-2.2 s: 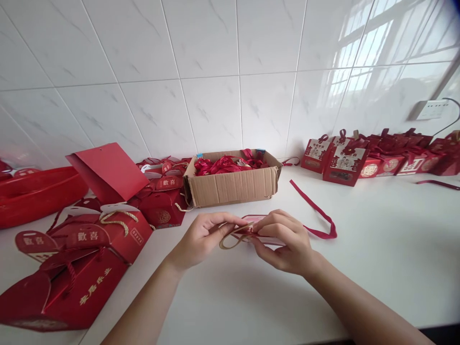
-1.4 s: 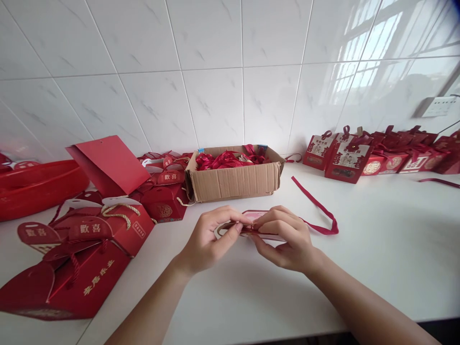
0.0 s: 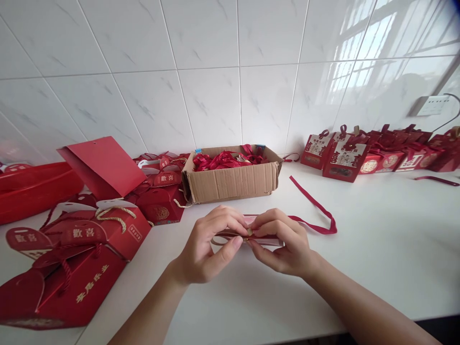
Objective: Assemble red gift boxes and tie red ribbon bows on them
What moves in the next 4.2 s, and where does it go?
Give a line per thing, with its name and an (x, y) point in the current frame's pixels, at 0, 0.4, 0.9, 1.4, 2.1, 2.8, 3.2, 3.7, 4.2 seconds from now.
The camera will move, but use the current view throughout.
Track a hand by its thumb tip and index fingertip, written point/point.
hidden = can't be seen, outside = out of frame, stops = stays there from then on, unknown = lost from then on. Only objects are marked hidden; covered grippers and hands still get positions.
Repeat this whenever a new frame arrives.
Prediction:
left hand: (240, 241)/(250, 240) (237, 239)/(247, 239) (236, 229)/(246, 231) (240, 241)/(252, 241) (239, 235)/(253, 230) (239, 233)/(251, 234) (238, 233)/(251, 233) (241, 231)/(254, 229) (231, 212)/(230, 205)
right hand: (253, 240)/(256, 241) (252, 241)/(255, 242) (254, 238)/(256, 238) (252, 240)/(256, 241) (251, 234)/(258, 242) (253, 231)/(257, 237) (252, 232)/(257, 237) (251, 230)/(259, 235) (252, 223)/(257, 201)

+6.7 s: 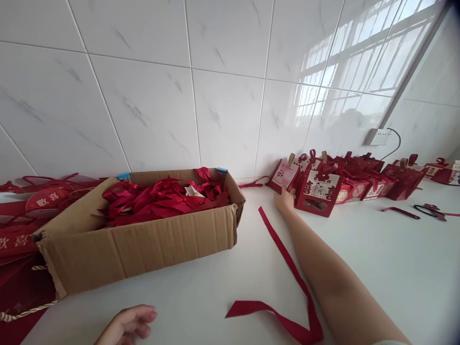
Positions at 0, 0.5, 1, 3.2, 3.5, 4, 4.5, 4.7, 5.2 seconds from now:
plain red gift box: outside outside outside outside outside (179, 329) (173, 338) outside outside
cardboard box of red ribbons: (147, 230) (147, 230) (147, 230) (147, 230) (147, 230) (147, 230) (147, 230) (156, 235) (161, 228)
right hand: (275, 192)/(279, 189) (275, 194)/(279, 190) (311, 201)/(329, 188) (326, 268)/(319, 268) (320, 272)/(303, 252) outside/(170, 310) outside outside/(192, 344) outside/(201, 267)

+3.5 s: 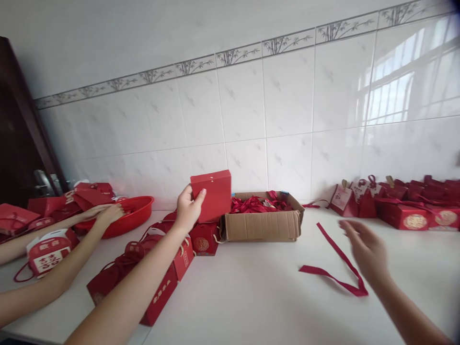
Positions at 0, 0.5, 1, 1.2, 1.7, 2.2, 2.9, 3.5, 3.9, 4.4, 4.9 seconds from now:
plain red gift box: (212, 195) (277, 256) (275, 258) (282, 261) (300, 304) (302, 303) (301, 300) (302, 305) (302, 304) (303, 305) (309, 317)
gold handle strap: hidden hidden hidden hidden hidden hidden (225, 195) (225, 200) (225, 198) (234, 208) (234, 245)
left hand: (204, 189)/(203, 186) (268, 238)/(256, 219) (264, 239)/(264, 239) (251, 216)/(253, 209) (252, 234)/(255, 234) (254, 245)/(253, 246) (222, 205)/(222, 192) (231, 237)/(233, 236) (229, 224)/(234, 215) (224, 198)/(216, 193) (228, 251)/(221, 253)
right hand: (341, 224)/(338, 224) (284, 231)/(282, 226) (285, 236)/(283, 235) (295, 231)/(291, 235) (294, 238)/(286, 225) (291, 240)/(280, 241) (293, 241)/(285, 245) (293, 242)/(281, 240) stops

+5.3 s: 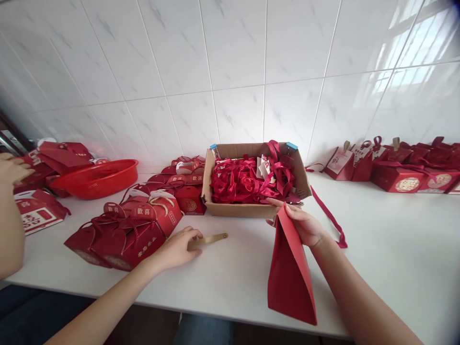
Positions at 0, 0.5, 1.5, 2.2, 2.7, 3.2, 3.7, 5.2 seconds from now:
plain red gift box: (290, 270) (285, 259) (267, 219) (261, 222) (260, 222) (260, 223) (261, 221) (255, 232)
gold handle strap: (208, 241) (220, 233) (251, 215) hidden hidden hidden (245, 244) (243, 229)
left hand: (201, 250)/(203, 241) (228, 229)/(227, 231) (255, 219)/(263, 222) (252, 225)/(258, 227) (254, 227)/(259, 229) (256, 229)/(258, 230) (258, 228)/(258, 231) (253, 223)/(257, 222)
right hand: (283, 206)/(269, 199) (283, 202)/(268, 194) (279, 206)/(277, 202) (267, 221)/(265, 218) (266, 222)/(263, 220) (267, 222)/(263, 220) (269, 225)/(257, 224) (272, 224)/(265, 222)

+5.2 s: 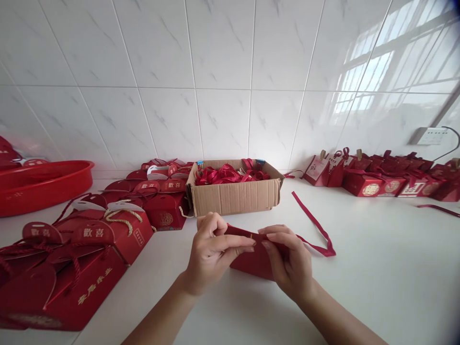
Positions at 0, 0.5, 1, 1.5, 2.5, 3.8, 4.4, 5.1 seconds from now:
plain red gift box: (254, 254) (254, 254) (253, 252) (253, 253) (256, 258) (260, 239) stops
gold handle strap: (238, 250) hidden hidden hidden (237, 267) (240, 235) stops
left hand: (250, 242)/(255, 240) (246, 241)/(250, 237) (246, 243)/(253, 249) (249, 245)/(252, 247) (256, 252)/(235, 252) (246, 212)/(243, 212) (249, 233)/(255, 232) (250, 232)/(258, 235)
right hand: (272, 241)/(268, 240) (270, 245)/(265, 246) (271, 244)/(266, 242) (270, 245)/(265, 243) (255, 258)/(261, 251) (265, 246)/(268, 252) (264, 248)/(265, 254) (264, 249)/(265, 255)

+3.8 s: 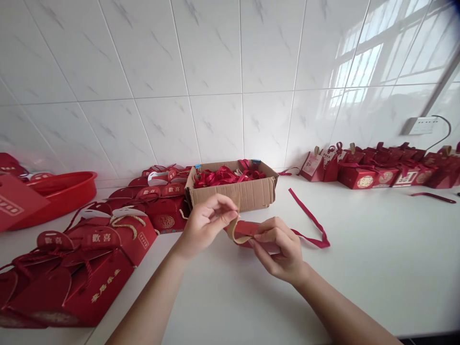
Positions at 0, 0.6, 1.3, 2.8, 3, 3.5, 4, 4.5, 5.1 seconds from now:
gold handle strap: (233, 231) (232, 233) (234, 234) (235, 241) (238, 248) (241, 247) (238, 244) (238, 243) (240, 228)
left hand: (237, 211)/(235, 211) (241, 229)/(248, 228) (242, 228)/(250, 230) (243, 238)/(247, 239) (241, 246)/(249, 243) (243, 244)/(248, 240) (241, 239)/(247, 240) (242, 239)/(247, 239) (242, 232)/(233, 212)
right hand: (257, 240)/(259, 245) (256, 242)/(256, 247) (257, 243)/(256, 247) (254, 243)/(256, 248) (255, 242)/(255, 247) (254, 241)/(249, 225) (254, 240)/(251, 231) (256, 237)/(257, 241) (255, 234)/(260, 238)

